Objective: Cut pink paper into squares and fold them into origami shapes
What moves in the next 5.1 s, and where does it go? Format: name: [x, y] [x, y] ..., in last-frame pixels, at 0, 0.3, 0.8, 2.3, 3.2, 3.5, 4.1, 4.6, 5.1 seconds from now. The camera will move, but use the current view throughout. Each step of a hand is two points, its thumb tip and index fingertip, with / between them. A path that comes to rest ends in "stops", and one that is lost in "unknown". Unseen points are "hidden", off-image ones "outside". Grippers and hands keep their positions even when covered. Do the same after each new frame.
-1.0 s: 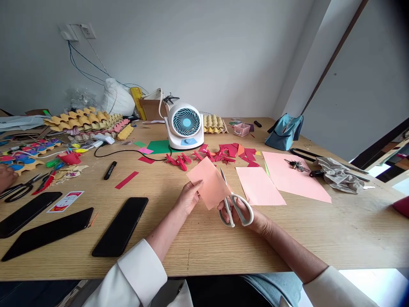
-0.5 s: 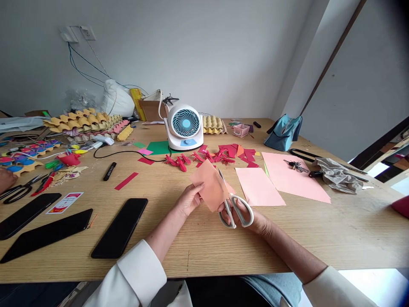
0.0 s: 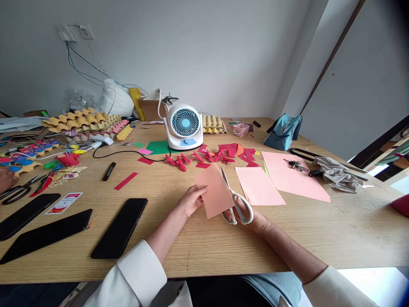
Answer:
white-handled scissors: [233, 200] [235, 199] [235, 198] [237, 196] [237, 195] [240, 193] [294, 184] [293, 183] [299, 190]
left hand: [210, 187]/[210, 186] [210, 187]/[211, 185] [210, 187]/[210, 185] [213, 191]/[215, 188] [214, 191]/[216, 188] [214, 192]/[215, 188] [206, 184]/[206, 180] [205, 182]/[205, 178] [212, 187]/[210, 182]
right hand: [238, 197]/[226, 208] [238, 194]/[233, 215] [237, 194]/[235, 213] [237, 192]/[236, 212] [238, 191]/[235, 210] [240, 189]/[232, 201] [288, 186]/[298, 190] [284, 178]/[285, 178] [229, 193]/[233, 198]

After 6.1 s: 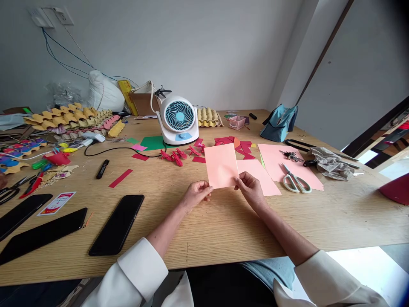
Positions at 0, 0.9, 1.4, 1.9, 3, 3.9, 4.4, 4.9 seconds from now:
small pink two-layer paper: [222, 166] [213, 176] [213, 178] [212, 177] [214, 177] [210, 174] stops
left hand: [214, 189]/[212, 192] [210, 183]/[209, 182] [208, 181]/[207, 182] [207, 180]/[207, 180] [211, 183]/[211, 179] [205, 179]/[204, 179] [209, 182]/[208, 185] [210, 183]/[208, 186]
right hand: [234, 177]/[237, 182] [228, 184]/[232, 190] [229, 183]/[230, 191] [230, 181]/[232, 192] [227, 187]/[230, 191] [229, 185]/[228, 184] stops

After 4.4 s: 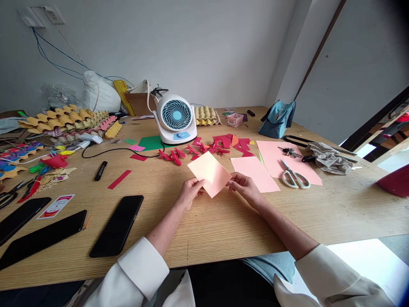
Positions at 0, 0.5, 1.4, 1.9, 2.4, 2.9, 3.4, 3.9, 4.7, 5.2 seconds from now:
small pink two-layer paper: [210, 174] [210, 172] [214, 177] [219, 188] [218, 195] [217, 199] [217, 200] [216, 200] [217, 197] [218, 193]
left hand: [208, 180]/[207, 183] [209, 181]/[207, 184] [208, 184]/[206, 188] [209, 186]/[207, 193] [208, 186]/[213, 180] [208, 187]/[215, 180] [208, 186]/[215, 181] [208, 187]/[215, 181] [207, 185]/[211, 183] [211, 187]/[215, 180]
right hand: [227, 181]/[228, 182] [228, 181]/[227, 180] [230, 183]/[226, 169] [234, 178]/[236, 162] [230, 183]/[227, 169] [230, 185]/[224, 177] [229, 186]/[222, 184] [228, 186]/[219, 182] [231, 183]/[228, 183] [229, 180]/[233, 186]

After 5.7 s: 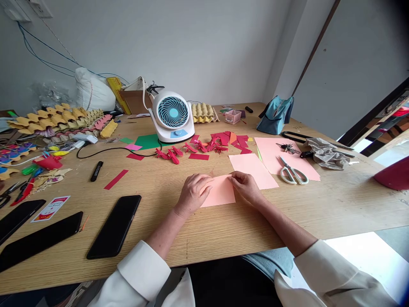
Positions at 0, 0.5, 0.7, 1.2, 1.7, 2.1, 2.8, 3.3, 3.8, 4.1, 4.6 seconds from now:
small pink two-layer paper: [217, 191] [215, 182] [216, 180] [216, 183] [216, 185] [213, 188] [190, 183] [179, 178] [175, 181] stops
larger pink paper sheet: [254, 171] [254, 171] [254, 171] [254, 171] [254, 171] [254, 171] [254, 171] [240, 182] [250, 233] [244, 157] [212, 181]
left hand: [210, 186]/[215, 181] [197, 171]/[200, 173] [198, 172]/[200, 175] [198, 176]/[208, 175] [202, 177]/[201, 180] [195, 178]/[192, 173] [175, 173]/[176, 167] [193, 179]/[197, 174] [209, 185]/[212, 182] [202, 172]/[201, 171] [203, 175]/[204, 170]
right hand: [228, 177]/[231, 183] [234, 170]/[235, 178] [236, 169]/[238, 178] [235, 171]/[237, 178] [234, 171]/[234, 178] [231, 176]/[229, 173] [246, 172]/[247, 164] [240, 200]/[243, 185] [276, 234]/[257, 231] [269, 154]/[265, 158] [234, 192]/[222, 189]

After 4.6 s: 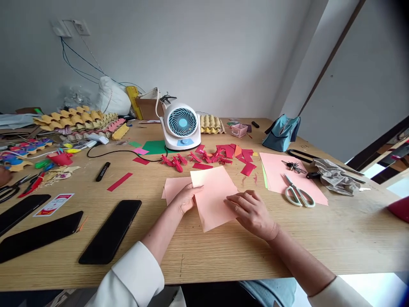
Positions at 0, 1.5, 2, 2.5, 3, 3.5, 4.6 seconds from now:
larger pink paper sheet: [217, 197] [220, 192] [225, 193] [227, 189] [229, 198] stops
left hand: [207, 186]/[207, 181] [214, 198]/[216, 188] [213, 191]/[211, 178] [205, 183]/[203, 189] [209, 189]/[206, 194] [210, 189]/[206, 190] [211, 190]/[211, 186]
right hand: [237, 208]/[225, 203] [235, 199]/[232, 201] [237, 194]/[237, 200] [238, 191]/[240, 198] [240, 189]/[241, 195] stops

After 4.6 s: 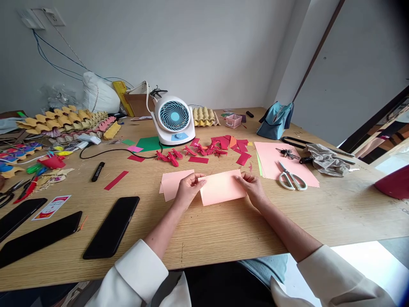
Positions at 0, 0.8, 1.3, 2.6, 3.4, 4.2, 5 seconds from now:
larger pink paper sheet: [222, 188] [221, 187] [220, 188] [219, 190] [219, 194] [221, 201] [222, 221]
left hand: [206, 181]/[206, 177] [207, 182]/[202, 187] [206, 181]/[200, 188] [210, 183]/[205, 186] [211, 185]/[204, 190] [212, 192]/[208, 196] [217, 207]/[213, 213]
right hand: [235, 176]/[238, 182] [234, 179]/[237, 184] [234, 179]/[237, 185] [232, 180]/[235, 187] [231, 182]/[232, 187] [228, 188]/[234, 192] [225, 204]/[232, 205]

